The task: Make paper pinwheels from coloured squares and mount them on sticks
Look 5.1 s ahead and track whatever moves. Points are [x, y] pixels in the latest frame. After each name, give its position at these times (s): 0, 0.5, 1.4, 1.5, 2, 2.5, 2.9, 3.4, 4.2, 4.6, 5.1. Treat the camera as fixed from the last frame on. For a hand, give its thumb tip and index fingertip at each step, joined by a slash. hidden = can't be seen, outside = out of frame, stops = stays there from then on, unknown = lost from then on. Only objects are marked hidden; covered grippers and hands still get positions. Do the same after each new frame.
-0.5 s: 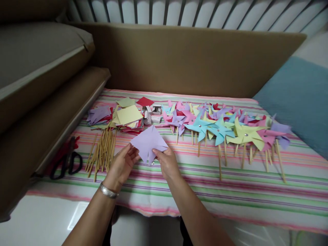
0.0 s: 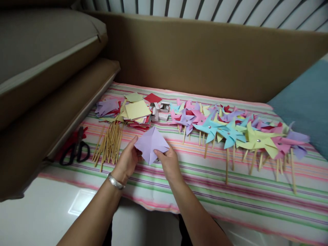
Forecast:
purple paper pinwheel square: [151, 145] [145, 144] [142, 142] [143, 142] [150, 144] [150, 144] [151, 147] [151, 151] [143, 145] [139, 145] [148, 148]
left hand: [138, 137]/[146, 140] [147, 144]/[145, 139] [143, 141]/[142, 138] [142, 141]/[142, 138] [148, 145]/[149, 143] [150, 146]/[150, 145] [155, 151]/[155, 144] [151, 152]/[150, 146] [145, 145]/[143, 142] [140, 145]/[140, 141] [149, 150]/[148, 148]
right hand: [154, 149]/[157, 141] [155, 147]/[156, 139] [147, 158]/[142, 158] [146, 159]/[143, 159] [154, 151]/[153, 152] [154, 149]/[154, 150] [156, 149]/[155, 149] [159, 146]/[165, 134] [158, 149]/[160, 136] [152, 157]/[148, 156] [150, 154]/[151, 155]

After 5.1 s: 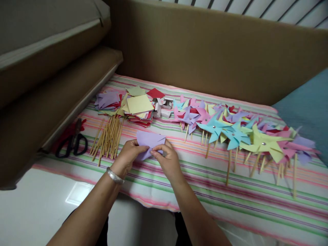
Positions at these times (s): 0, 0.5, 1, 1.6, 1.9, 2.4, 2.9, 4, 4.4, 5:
purple paper pinwheel square: [150, 144] [150, 147] [150, 147] [163, 159] [166, 151] [159, 145] [142, 138] [152, 147] [153, 148] [159, 158]
left hand: [150, 147]/[149, 145] [152, 150]/[152, 146] [153, 151]/[151, 147] [160, 164]/[162, 158] [160, 152]/[158, 133] [159, 146]/[159, 142] [141, 138]/[139, 136] [154, 151]/[153, 149] [153, 152]/[151, 152] [158, 161]/[159, 160]
right hand: [151, 151]/[152, 152] [153, 150]/[154, 153] [155, 150]/[156, 150] [166, 161]/[159, 148] [165, 151]/[165, 138] [161, 145]/[165, 136] [157, 155]/[152, 144] [155, 151]/[155, 152] [156, 150]/[155, 152] [160, 159]/[156, 147]

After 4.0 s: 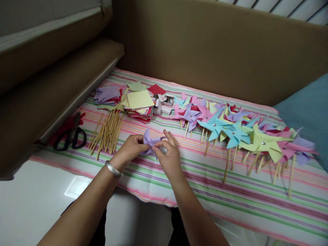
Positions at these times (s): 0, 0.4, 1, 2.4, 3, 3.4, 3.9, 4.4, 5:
purple paper pinwheel square: [151, 143] [152, 143] [158, 154] [140, 137] [139, 137] [139, 137] [143, 140] [149, 144] [150, 145]
left hand: [153, 147]/[152, 145] [152, 147]/[150, 148] [157, 156]/[157, 156] [143, 135]/[141, 135] [141, 135]/[139, 135] [141, 135]/[140, 135] [144, 139]/[144, 138] [151, 146]/[152, 144] [154, 147]/[153, 146]
right hand: [154, 146]/[154, 148] [155, 146]/[154, 148] [159, 154]/[155, 143] [151, 151]/[145, 145] [150, 149]/[149, 145] [153, 149]/[148, 147] [152, 148]/[149, 148] [154, 147]/[152, 148] [154, 147]/[155, 146]

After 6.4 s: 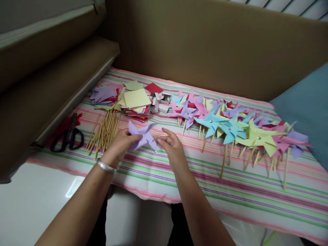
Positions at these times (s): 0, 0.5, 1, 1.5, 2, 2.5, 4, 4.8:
purple paper pinwheel square: [142, 136] [131, 126] [134, 128] [141, 135] [143, 136] [142, 135] [150, 142] [151, 143]
silver thumbtack: hidden hidden [155, 146] [161, 143] [162, 139] [161, 138] [154, 143] hidden
left hand: [144, 136]/[142, 134] [132, 126]/[129, 124] [135, 128]/[132, 127] [141, 134]/[139, 133] [143, 135]/[142, 135] [144, 134]/[141, 134] [155, 142]/[154, 140] [154, 143]/[153, 144]
right hand: [158, 140]/[161, 129] [157, 147]/[154, 148] [158, 145]/[157, 148] [161, 140]/[163, 143] [162, 137]/[161, 140] [163, 138]/[162, 137] [156, 143]/[155, 143] [156, 143]/[156, 145]

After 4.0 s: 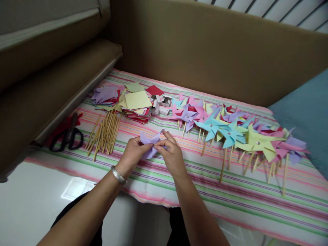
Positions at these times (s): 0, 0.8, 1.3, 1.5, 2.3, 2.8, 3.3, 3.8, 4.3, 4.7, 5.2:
purple paper pinwheel square: [151, 144] [152, 145] [152, 147] [152, 147] [136, 133] [131, 145] [121, 144] [152, 148] [164, 147] [161, 147] [161, 146]
left hand: [156, 144]/[154, 142] [155, 145]/[153, 146] [157, 146]/[155, 146] [157, 147]/[156, 146] [138, 132]/[137, 130] [130, 143]/[134, 139] [121, 142]/[124, 137] [147, 143]/[149, 144] [156, 141]/[159, 140] [154, 140]/[157, 138] [153, 139]/[154, 139]
right hand: [156, 145]/[155, 145] [156, 145]/[156, 147] [157, 146]/[158, 146] [156, 145]/[157, 146] [154, 138]/[155, 135] [121, 128]/[118, 129] unknown

